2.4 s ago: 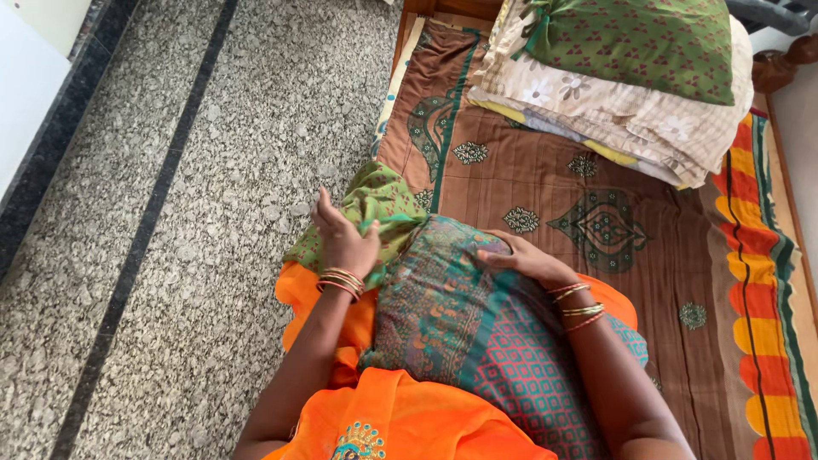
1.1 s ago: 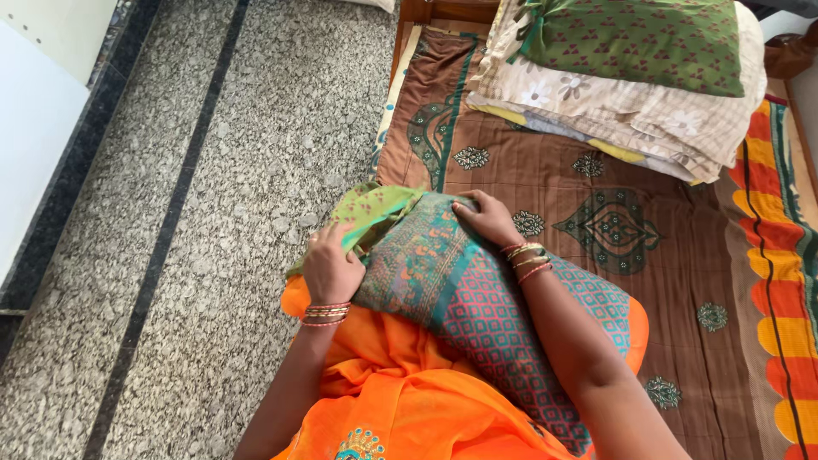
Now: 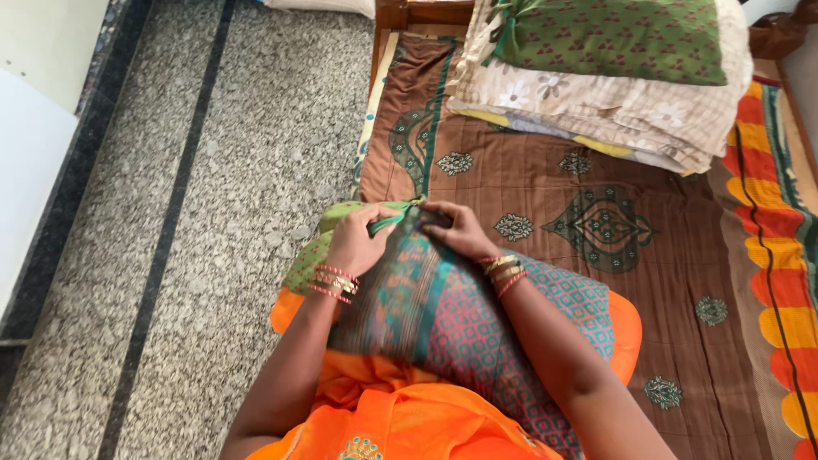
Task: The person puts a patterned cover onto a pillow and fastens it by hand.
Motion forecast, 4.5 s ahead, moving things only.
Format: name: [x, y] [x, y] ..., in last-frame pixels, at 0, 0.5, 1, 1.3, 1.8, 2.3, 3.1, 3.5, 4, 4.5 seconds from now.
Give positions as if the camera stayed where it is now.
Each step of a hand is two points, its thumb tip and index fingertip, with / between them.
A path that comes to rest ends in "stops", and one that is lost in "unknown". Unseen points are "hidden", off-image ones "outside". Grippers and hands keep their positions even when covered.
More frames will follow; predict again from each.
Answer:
green patterned pillow cover: [339, 227] [363, 227] [367, 217] [365, 219] [368, 221] [363, 236] [365, 233] [348, 254] [336, 253] [329, 257]
teal and pink patterned pillow: [473, 313] [492, 321] [507, 302] [506, 295] [512, 297] [506, 299] [506, 308] [505, 302] [486, 317] [479, 316]
left hand: [390, 224]/[392, 214] [347, 262]/[341, 254] [331, 258]/[328, 241] [336, 245]/[332, 241] [371, 243]/[367, 245] [407, 281]/[394, 275] [376, 271]/[369, 265] [407, 312]/[394, 315] [404, 254]/[386, 226] [389, 241]/[377, 219]
right hand: [423, 230]/[419, 208] [411, 250]/[417, 214] [409, 266]/[402, 233] [402, 266]/[398, 235] [397, 272]/[392, 245] [392, 281]/[398, 269] [401, 259]/[404, 242] [388, 289]/[391, 259] [436, 221]/[440, 228] [430, 242]/[439, 216]

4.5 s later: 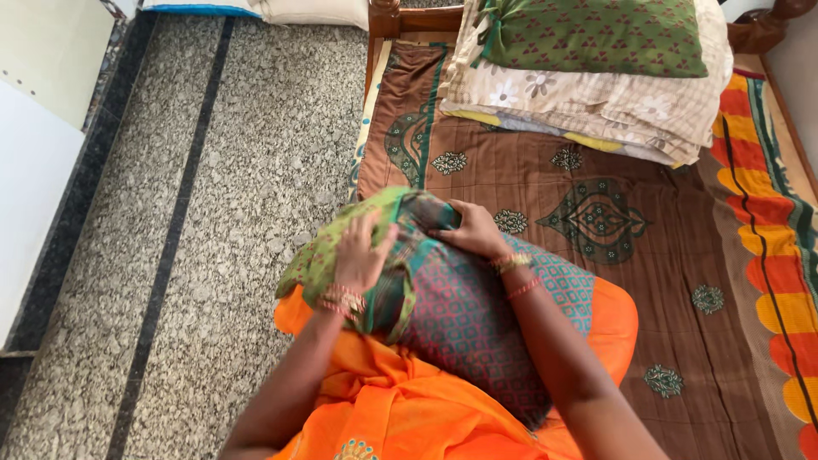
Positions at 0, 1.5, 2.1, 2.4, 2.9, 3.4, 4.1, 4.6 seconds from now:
green patterned pillow cover: [332, 252] [386, 224] [386, 207] [385, 210] [333, 223] [315, 234] [312, 220] [315, 233]
teal and pink patterned pillow: [479, 307] [468, 291] [499, 272] [527, 266] [461, 265] [432, 259] [362, 299] [359, 317]
left hand: [391, 235]/[378, 214] [365, 315]/[349, 291] [387, 242]/[382, 239] [444, 237]/[444, 236] [423, 265]/[419, 270] [391, 289]/[374, 300] [287, 288]/[285, 300] [280, 289]/[275, 278]
right hand: [430, 236]/[439, 212] [451, 210]/[446, 206] [442, 293]/[444, 241] [459, 230]/[457, 219] [422, 271]/[420, 260] [429, 216]/[438, 217] [399, 260]/[426, 269] [371, 247]/[388, 203]

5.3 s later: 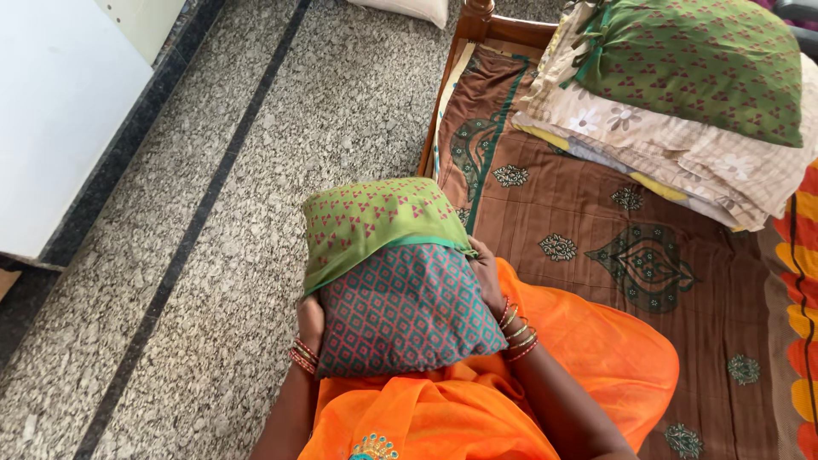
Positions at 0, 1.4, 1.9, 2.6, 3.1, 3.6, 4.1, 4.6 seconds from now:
green patterned pillow cover: [377, 217] [431, 144] [395, 186] [429, 221] [428, 228] [426, 218] [432, 243] [440, 245]
teal and pink patterned pillow: [403, 307] [410, 188] [425, 234] [475, 293] [466, 319] [472, 292] [510, 315] [501, 330]
left hand: [326, 288]/[327, 276] [311, 200]/[315, 241] [333, 258]/[327, 297] [419, 282]/[411, 254] [414, 271]/[409, 265] [404, 262]/[408, 269] [432, 360]/[421, 358] [420, 367]/[440, 308]
right hand: [459, 250]/[455, 235] [481, 179]/[484, 174] [493, 193]/[480, 187] [532, 210]/[523, 216] [530, 284]/[531, 270] [549, 261]/[527, 248] [550, 272]/[538, 278] [721, 345]/[715, 347]

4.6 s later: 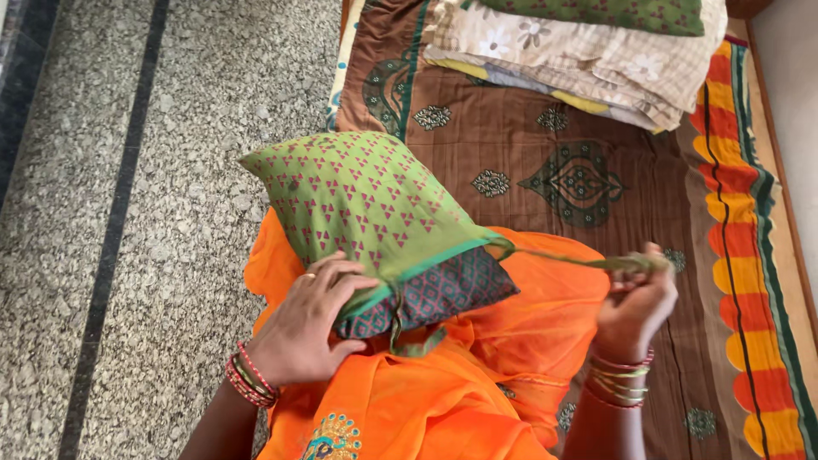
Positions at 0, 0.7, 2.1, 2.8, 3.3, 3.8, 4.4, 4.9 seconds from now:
green patterned pillow cover: [364, 211] [362, 206] [397, 180] [388, 172] [395, 205] [401, 213] [328, 263] [320, 248]
teal and pink patterned pillow: [441, 291] [478, 269] [482, 246] [483, 226] [489, 256] [503, 241] [440, 227] [440, 239]
left hand: [364, 347]/[372, 283] [458, 273]/[478, 230] [427, 263]/[425, 257] [411, 260]/[401, 268] [375, 237]/[381, 246] [340, 163]/[334, 140] [297, 200]/[283, 179] [420, 183]/[402, 163]
right hand: [655, 254]/[650, 257] [470, 289]/[472, 282] [484, 232]/[476, 229] [450, 221]/[434, 215] [452, 277]/[427, 277] [475, 267]/[463, 280] [438, 270]/[430, 243] [429, 204]/[417, 198]

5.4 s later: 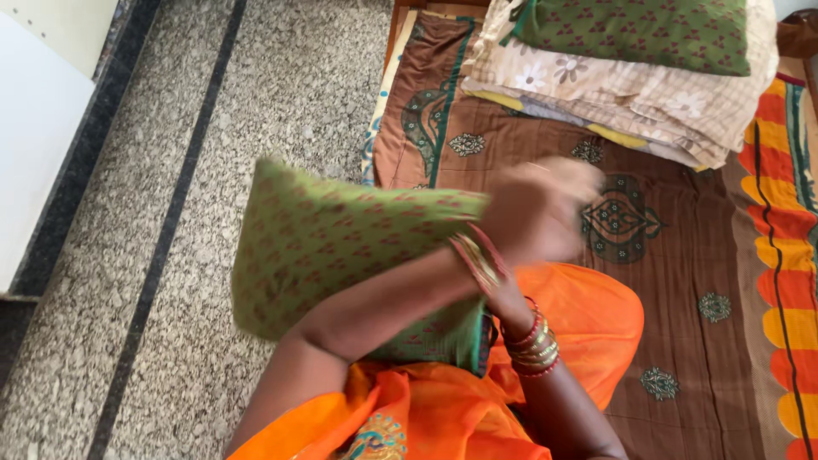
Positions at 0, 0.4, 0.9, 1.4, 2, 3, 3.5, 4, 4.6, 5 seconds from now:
green patterned pillow cover: [358, 256] [392, 241] [390, 230] [405, 236] [412, 258] [441, 138] [431, 140] [438, 127] [449, 123] [438, 124]
teal and pink patterned pillow: [488, 335] [496, 300] [505, 258] [538, 257] [522, 308] [515, 216] [497, 204] [498, 195] [511, 191] [500, 186]
left hand: [562, 208]/[572, 199] [528, 288]/[534, 263] [457, 306]/[449, 285] [461, 354]/[480, 356] [450, 334]/[450, 330] [421, 163]/[422, 167] [440, 218]/[424, 226] [438, 211]/[426, 191] [465, 197]/[460, 199] [467, 205]/[463, 204]
right hand: [470, 267]/[475, 254] [482, 256]/[481, 244] [484, 261]/[485, 262] [487, 287]/[482, 301] [489, 317]/[472, 317] [477, 217]/[464, 223] [468, 221]/[465, 225] [482, 230]/[480, 230] [463, 243]/[477, 235] [480, 238]/[475, 239]

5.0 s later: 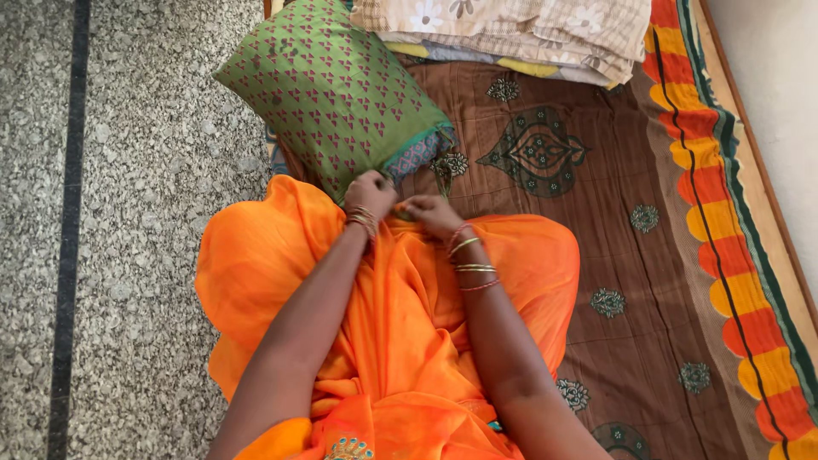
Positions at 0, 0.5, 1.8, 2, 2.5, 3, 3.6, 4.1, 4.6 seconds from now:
teal and pink patterned pillow: [414, 157] [405, 162] [402, 160] [401, 161] [396, 165] [415, 160] stops
left hand: [387, 180]/[384, 180] [361, 168]/[372, 179] [354, 180]/[348, 168] [352, 181]/[346, 169] [351, 185]/[347, 174] [371, 177]/[376, 180] [377, 184]/[381, 183] [393, 204]/[391, 180] [382, 182]/[393, 180]
right hand: [409, 211]/[404, 213] [428, 199]/[433, 192] [367, 209]/[381, 187] [376, 202]/[393, 187] [384, 207]/[397, 188] [395, 198]/[415, 208] [407, 183]/[414, 200] [411, 174]/[403, 183] [396, 196]/[388, 208]

